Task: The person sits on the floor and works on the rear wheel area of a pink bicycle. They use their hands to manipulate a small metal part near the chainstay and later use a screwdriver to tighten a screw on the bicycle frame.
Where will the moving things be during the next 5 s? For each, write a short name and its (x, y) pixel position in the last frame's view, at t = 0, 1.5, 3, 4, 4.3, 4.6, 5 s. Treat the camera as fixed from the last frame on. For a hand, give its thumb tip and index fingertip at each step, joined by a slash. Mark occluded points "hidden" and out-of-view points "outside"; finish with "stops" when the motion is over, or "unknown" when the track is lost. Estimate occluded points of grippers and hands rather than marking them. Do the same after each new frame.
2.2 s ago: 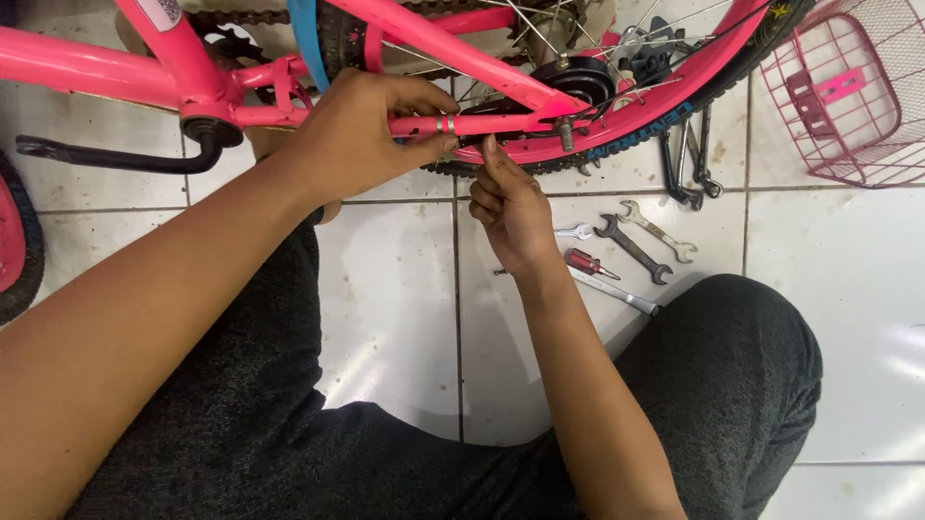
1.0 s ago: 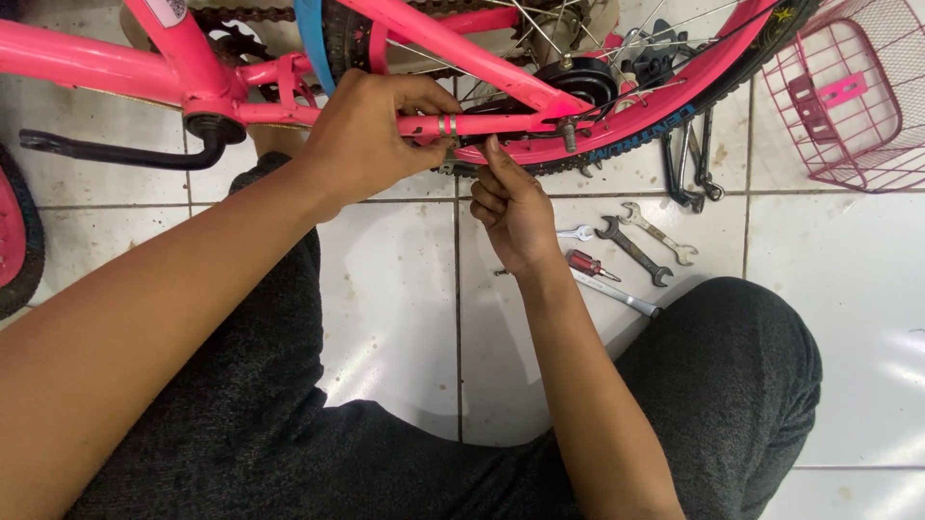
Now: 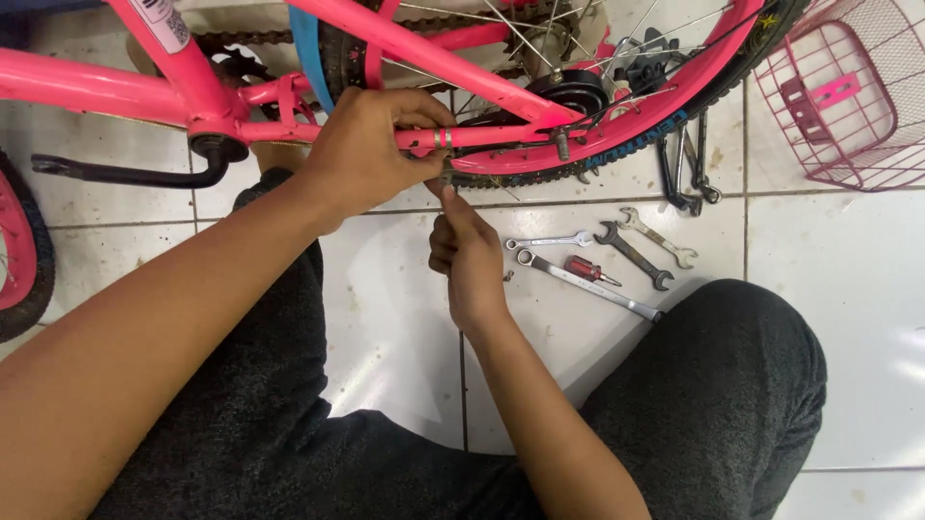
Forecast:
right hand: (454, 192)/(423, 182) (457, 190)/(439, 187) (454, 177)/(456, 163) stops

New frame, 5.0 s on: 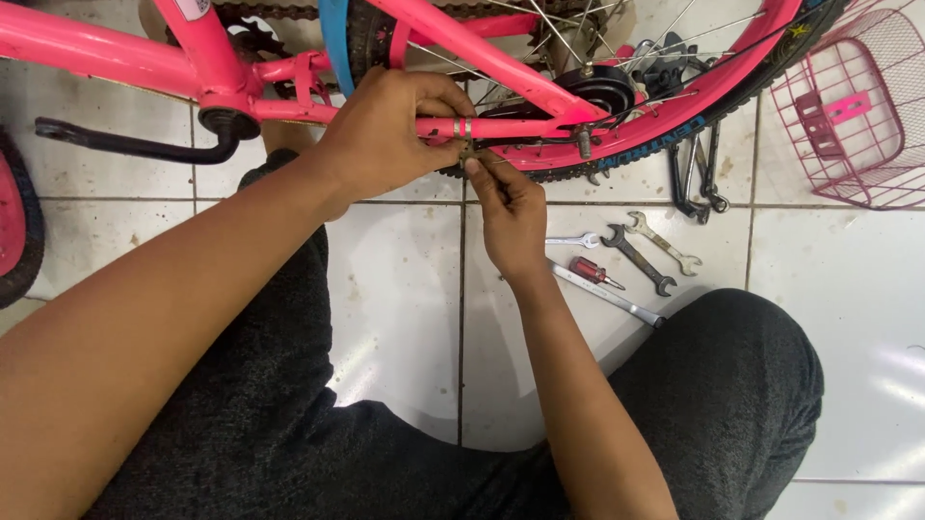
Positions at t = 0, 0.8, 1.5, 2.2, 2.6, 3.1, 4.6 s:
right hand: (470, 167)/(467, 156) (488, 204)/(493, 171) (461, 201)/(472, 164) (458, 162)/(486, 186) (466, 159)/(490, 194) (465, 160)/(491, 149) (537, 278)/(523, 273)

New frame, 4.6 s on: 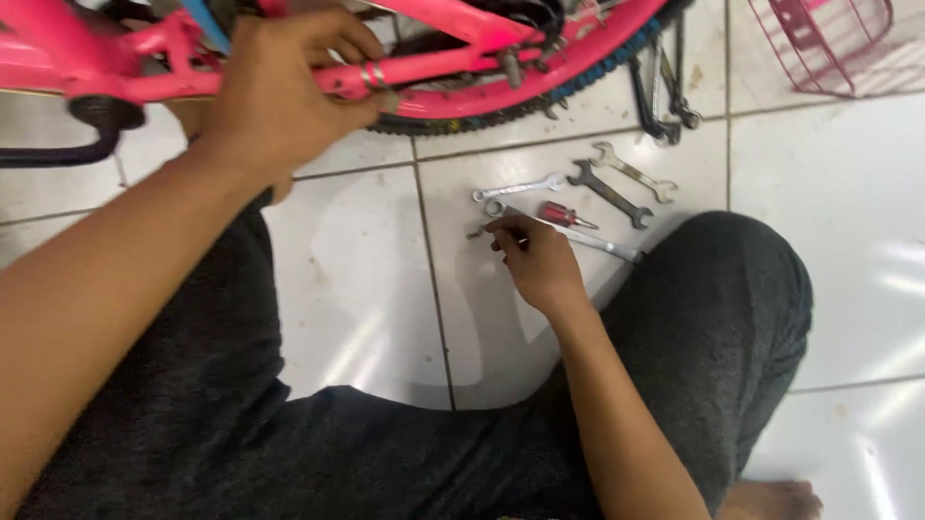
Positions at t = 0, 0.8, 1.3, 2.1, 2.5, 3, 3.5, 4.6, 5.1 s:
small metal clamp bracket: (379, 87) (380, 93) (381, 88) (393, 95) (394, 98) stops
small metal screw: (481, 228) (478, 226) (459, 151) hidden hidden hidden hidden hidden hidden
right hand: (503, 236)/(488, 233) (490, 229)/(491, 222) (465, 158)/(459, 157) (415, 115)/(400, 120) (414, 115)/(409, 117) (412, 117)/(405, 109) (412, 117)/(408, 115) (413, 118)/(411, 121) (406, 108)/(400, 117)

